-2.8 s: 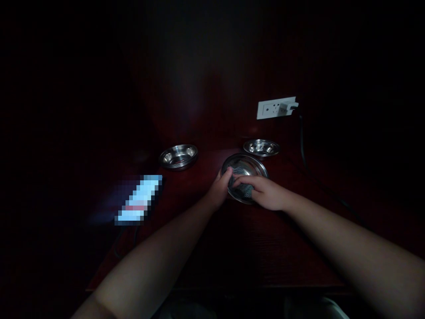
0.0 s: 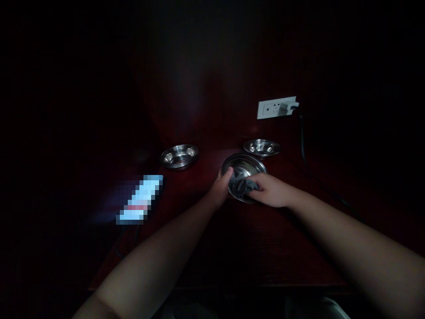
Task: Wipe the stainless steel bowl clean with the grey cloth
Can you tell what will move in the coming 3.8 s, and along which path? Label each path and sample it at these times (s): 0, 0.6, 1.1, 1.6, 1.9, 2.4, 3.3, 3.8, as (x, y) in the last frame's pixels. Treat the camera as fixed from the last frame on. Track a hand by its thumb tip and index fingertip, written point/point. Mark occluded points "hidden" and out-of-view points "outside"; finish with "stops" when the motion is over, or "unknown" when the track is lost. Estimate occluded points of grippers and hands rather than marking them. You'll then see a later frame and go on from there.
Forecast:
right hand: (247, 193)/(242, 196) (247, 192)/(243, 196) (246, 192)/(244, 196) (242, 190)/(229, 191) (242, 190)/(239, 196) (242, 189)/(228, 190) (244, 191)/(229, 192) (242, 192)/(242, 198)

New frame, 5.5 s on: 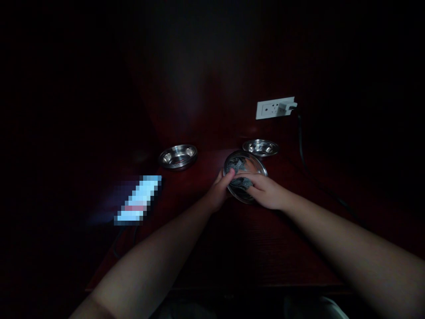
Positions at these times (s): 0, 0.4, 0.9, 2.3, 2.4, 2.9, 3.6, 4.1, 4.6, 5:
left hand: (234, 168)/(238, 164) (233, 166)/(240, 166) (231, 167)/(236, 164) (228, 165)/(248, 172) (228, 166)/(247, 173) (228, 166)/(248, 174) (235, 168)/(239, 166) (238, 172)/(242, 168) stops
right hand: (240, 185)/(227, 184) (239, 188)/(230, 191) (241, 190)/(231, 191) (240, 186)/(229, 187) (240, 186)/(229, 189) (239, 187)/(239, 195) (242, 184)/(229, 184) (243, 181)/(231, 180) (241, 185)/(238, 190) (241, 187)/(245, 195)

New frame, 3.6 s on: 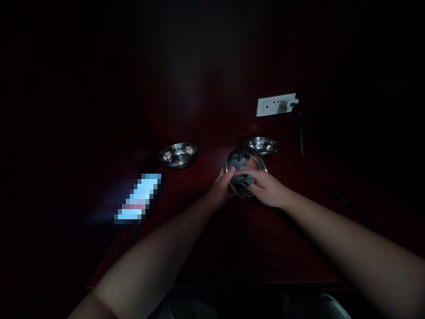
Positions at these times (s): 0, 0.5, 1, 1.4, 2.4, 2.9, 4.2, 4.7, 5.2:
right hand: (242, 182)/(229, 182) (243, 179)/(231, 178) (241, 183)/(238, 188) (241, 185)/(245, 193) (239, 185)/(243, 192) (240, 183)/(239, 189) (240, 184)/(244, 193) (240, 183)/(237, 189) (242, 181)/(232, 182)

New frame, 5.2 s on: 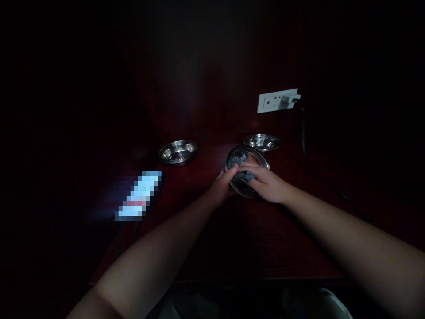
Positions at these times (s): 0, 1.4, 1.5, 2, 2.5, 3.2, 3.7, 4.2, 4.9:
left hand: (238, 163)/(244, 162) (238, 165)/(243, 161) (238, 165)/(243, 161) (238, 164)/(244, 162) (239, 164)/(246, 162) (239, 164)/(245, 163) (239, 165)/(247, 163) (239, 166)/(243, 163) (239, 172)/(241, 165)
right hand: (242, 178)/(232, 179) (240, 181)/(234, 176) (242, 181)/(234, 178) (243, 181)/(232, 183) (243, 182)/(233, 183) (243, 180)/(234, 181) (241, 181)/(237, 186) (239, 181)/(236, 184) (249, 176)/(237, 165)

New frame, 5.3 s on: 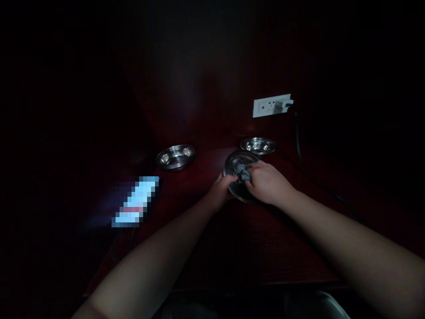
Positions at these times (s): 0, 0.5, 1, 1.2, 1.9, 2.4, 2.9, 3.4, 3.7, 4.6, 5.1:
grey cloth: (243, 172) (245, 182) (242, 184) (241, 182) (241, 175) (241, 174) (241, 178) stops
left hand: (238, 177)/(239, 169) (241, 176)/(240, 170) (238, 172)/(239, 167) (235, 167)/(240, 164) stops
right hand: (246, 179)/(248, 181) (244, 187)/(243, 190) (242, 188)/(236, 193) (244, 186)/(227, 183) (250, 186)/(230, 172) (245, 185)/(227, 172) (238, 184)/(236, 190) (237, 185)/(231, 189) (238, 184)/(229, 185) (235, 188)/(228, 186) (235, 188)/(228, 187)

